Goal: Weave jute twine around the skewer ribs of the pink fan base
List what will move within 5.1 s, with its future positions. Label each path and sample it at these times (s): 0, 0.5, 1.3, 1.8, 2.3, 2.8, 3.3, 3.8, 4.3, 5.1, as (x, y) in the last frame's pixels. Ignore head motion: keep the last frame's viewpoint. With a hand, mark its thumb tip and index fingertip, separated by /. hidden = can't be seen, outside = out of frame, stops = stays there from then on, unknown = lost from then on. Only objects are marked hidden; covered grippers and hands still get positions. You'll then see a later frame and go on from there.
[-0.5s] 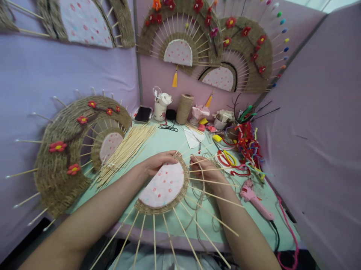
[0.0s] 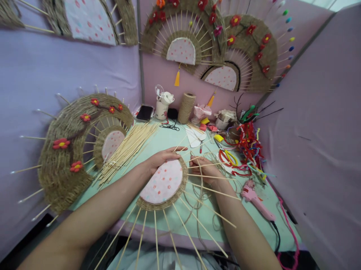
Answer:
loose jute twine: (202, 186) (203, 186) (202, 186) (211, 179) stops
left hand: (182, 158)/(187, 149) (181, 157)/(187, 150) (179, 151)/(182, 151) (179, 152)/(179, 152) stops
right hand: (190, 161)/(193, 164) (190, 159)/(191, 164) (190, 156)/(188, 156) (231, 137)/(230, 140) (191, 147)/(191, 147) (188, 153)/(190, 153) (187, 152)/(190, 153) (186, 151)/(192, 153) (185, 151)/(192, 153) (193, 149)/(188, 149)

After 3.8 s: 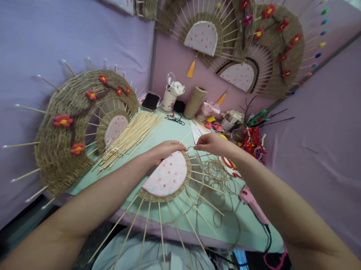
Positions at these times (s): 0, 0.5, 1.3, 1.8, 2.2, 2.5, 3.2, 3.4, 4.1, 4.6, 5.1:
pink dotted fan base with skewer ribs: (168, 175) (168, 176) (168, 175) (168, 176) (169, 175) (168, 176) (168, 177) (168, 177) (167, 175) (168, 172) (166, 161)
loose jute twine: (213, 175) (213, 175) (213, 176) (214, 176) (214, 176) (214, 176) (214, 176) (214, 175) (214, 176) (215, 175) (220, 178)
left hand: (187, 150)/(187, 151) (187, 150)/(187, 151) (188, 149)/(188, 150) (188, 149)/(189, 149) (189, 149)/(189, 150) (189, 149)/(189, 150) (189, 149)/(189, 150) (189, 150)/(189, 151) (188, 149)/(189, 149) (185, 148)/(186, 148) (177, 139)/(176, 139)
right hand: (193, 147)/(199, 150) (193, 146)/(199, 150) (202, 146)/(197, 146) (199, 145)/(196, 145) (195, 147)/(196, 145) (196, 148)/(195, 144) (196, 148)/(195, 144) (196, 148)/(195, 145) (194, 146)/(194, 147) (210, 128)/(207, 131) (261, 186)/(257, 187)

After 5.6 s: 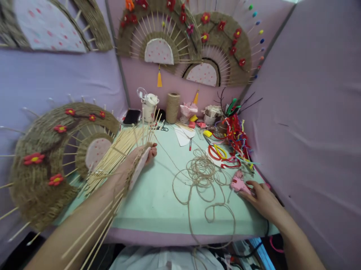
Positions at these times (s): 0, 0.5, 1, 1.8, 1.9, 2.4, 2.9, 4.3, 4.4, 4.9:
pink dotted fan base with skewer ribs: (137, 168) (133, 171) (140, 179) (141, 183) (141, 183) (141, 184) (140, 184) (152, 186) (152, 187) (148, 189)
pink hot glue gun: (241, 185) (257, 185) (207, 156) (184, 157) (183, 157) (183, 157) (182, 157) (243, 189) (240, 186) (226, 188)
loose jute twine: (201, 173) (201, 173) (201, 173) (201, 173) (201, 173) (201, 173) (201, 173) (201, 173) (201, 173) (182, 184)
left hand: (152, 146)/(154, 143) (151, 148)/(152, 144) (161, 155)/(163, 153) (163, 156)/(165, 156) (163, 157)/(164, 157) (163, 156)/(165, 156) (163, 154)/(165, 156) (170, 158)/(167, 159) (171, 158)/(168, 160) (168, 157)/(165, 158)
right hand: (240, 189)/(244, 184) (257, 193)/(256, 188) (202, 164)/(197, 164) (186, 162)/(182, 168) (186, 162)/(182, 168) (186, 161)/(183, 169) (187, 161)/(183, 172) (247, 191)/(251, 186) (240, 186)/(243, 178) (165, 168)/(166, 165)

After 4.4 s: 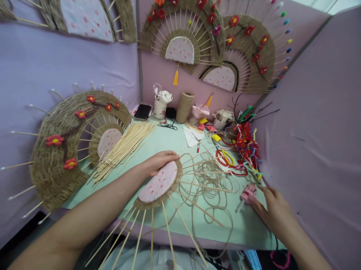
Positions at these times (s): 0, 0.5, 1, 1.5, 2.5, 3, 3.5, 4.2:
pink dotted fan base with skewer ribs: (160, 184) (157, 185) (157, 186) (157, 186) (158, 187) (158, 188) (157, 189) (155, 191)
pink hot glue gun: (250, 196) (240, 195) stops
loose jute twine: (209, 180) (194, 185) (195, 182) (195, 182) (195, 182) (194, 182) (193, 183) (191, 183)
right hand: (248, 195)/(251, 188) (175, 167)/(175, 163) (184, 152)/(186, 157) (181, 153)/(185, 157) (181, 151)/(184, 154) (183, 149)/(184, 153) (183, 149)/(184, 154) (175, 154)/(181, 157)

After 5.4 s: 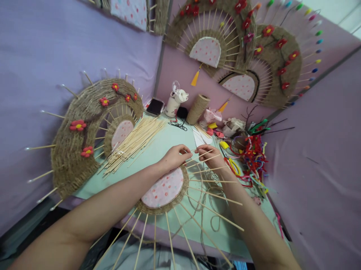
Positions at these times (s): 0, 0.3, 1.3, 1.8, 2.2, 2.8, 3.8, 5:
loose jute twine: (210, 186) (210, 185) (206, 188) (204, 190) stops
right hand: (197, 149)/(198, 149) (200, 158)/(200, 153) (206, 153)/(207, 153) (195, 162)/(194, 155) (194, 161)/(193, 156) (194, 160)/(193, 157) (195, 160)/(193, 156) (205, 165)/(208, 155)

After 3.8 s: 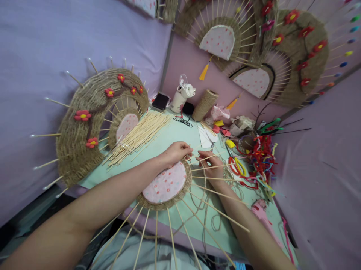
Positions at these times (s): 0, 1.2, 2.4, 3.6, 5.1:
pink dotted fan base with skewer ribs: (166, 184) (166, 184) (166, 183) (171, 185) (178, 175)
pink hot glue gun: (262, 214) (262, 214) (262, 214) (273, 214) (235, 140)
loose jute twine: (207, 190) (207, 188) (206, 188) (224, 182) (217, 185)
left hand: (194, 149)/(191, 151) (193, 149)/(189, 147) (190, 151)/(194, 146) (195, 159)/(197, 153) (185, 137)/(185, 139)
right hand: (199, 158)/(198, 153) (210, 163)/(213, 153) (209, 166)/(208, 160) (268, 221)/(268, 214) (213, 149)/(209, 156)

